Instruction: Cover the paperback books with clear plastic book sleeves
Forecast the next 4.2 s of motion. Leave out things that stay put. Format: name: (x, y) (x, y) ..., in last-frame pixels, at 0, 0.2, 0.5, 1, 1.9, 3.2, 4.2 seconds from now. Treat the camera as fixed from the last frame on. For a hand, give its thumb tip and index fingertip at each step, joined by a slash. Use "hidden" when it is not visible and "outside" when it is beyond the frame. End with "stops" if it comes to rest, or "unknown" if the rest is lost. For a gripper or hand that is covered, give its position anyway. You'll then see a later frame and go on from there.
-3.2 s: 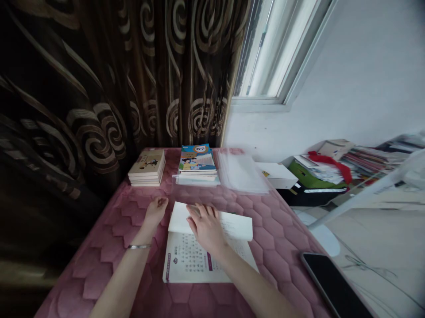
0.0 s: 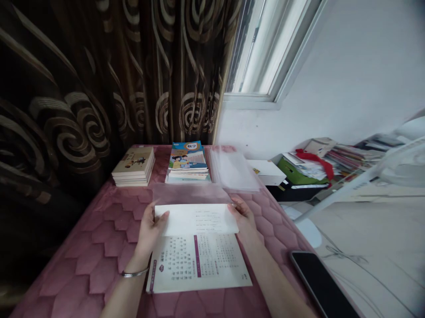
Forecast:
left hand: (168, 212)/(161, 201) (168, 212)/(160, 199) (167, 213)/(158, 195) (168, 213)/(159, 197) (168, 213)/(158, 199) (165, 212)/(157, 200) (158, 209)/(158, 218)

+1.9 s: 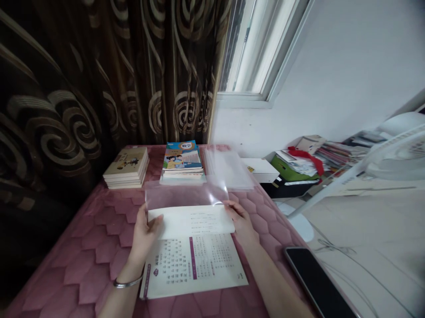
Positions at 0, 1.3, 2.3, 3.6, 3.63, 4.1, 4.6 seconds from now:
left hand: (161, 216)/(152, 202) (159, 215)/(150, 202) (151, 212)/(152, 221) stops
right hand: (224, 206)/(224, 205) (223, 208)/(225, 215) (225, 206)/(226, 214) (223, 210)/(225, 219) (223, 210)/(225, 219) (223, 209)/(225, 222) (222, 211)/(227, 222)

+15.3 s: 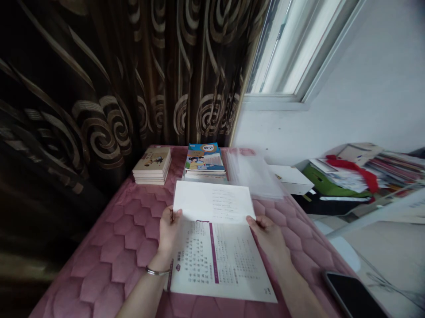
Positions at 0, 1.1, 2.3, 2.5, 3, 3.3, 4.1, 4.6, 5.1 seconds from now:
right hand: (248, 217)/(250, 225) (247, 218)/(251, 227) (248, 218)/(248, 225) (247, 218)/(248, 225) (248, 217)/(246, 220) (248, 218)/(247, 221) (250, 221)/(249, 221) (250, 217)/(254, 228) (250, 217)/(259, 230)

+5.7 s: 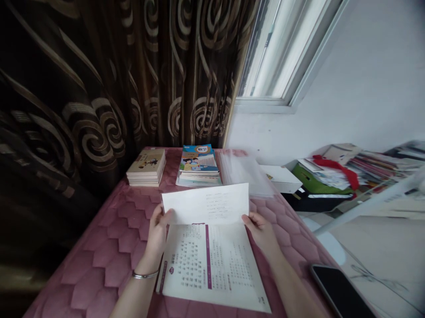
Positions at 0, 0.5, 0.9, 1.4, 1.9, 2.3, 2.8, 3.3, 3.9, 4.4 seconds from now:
left hand: (173, 212)/(170, 205) (171, 207)/(172, 205) (170, 196)/(170, 202) (174, 193)/(172, 200) (177, 189)/(176, 192) (197, 187)/(197, 189) (205, 187)/(207, 189) (190, 186)/(190, 189) (195, 196)/(198, 193) (207, 216)/(205, 203)
right hand: (243, 216)/(245, 224) (243, 215)/(246, 225) (243, 215)/(243, 223) (241, 191)/(239, 196) (242, 189)/(241, 195) (241, 187)/(239, 192) (210, 187)/(213, 188) (224, 193)/(226, 196) (217, 190)/(218, 192) (215, 190)/(216, 192)

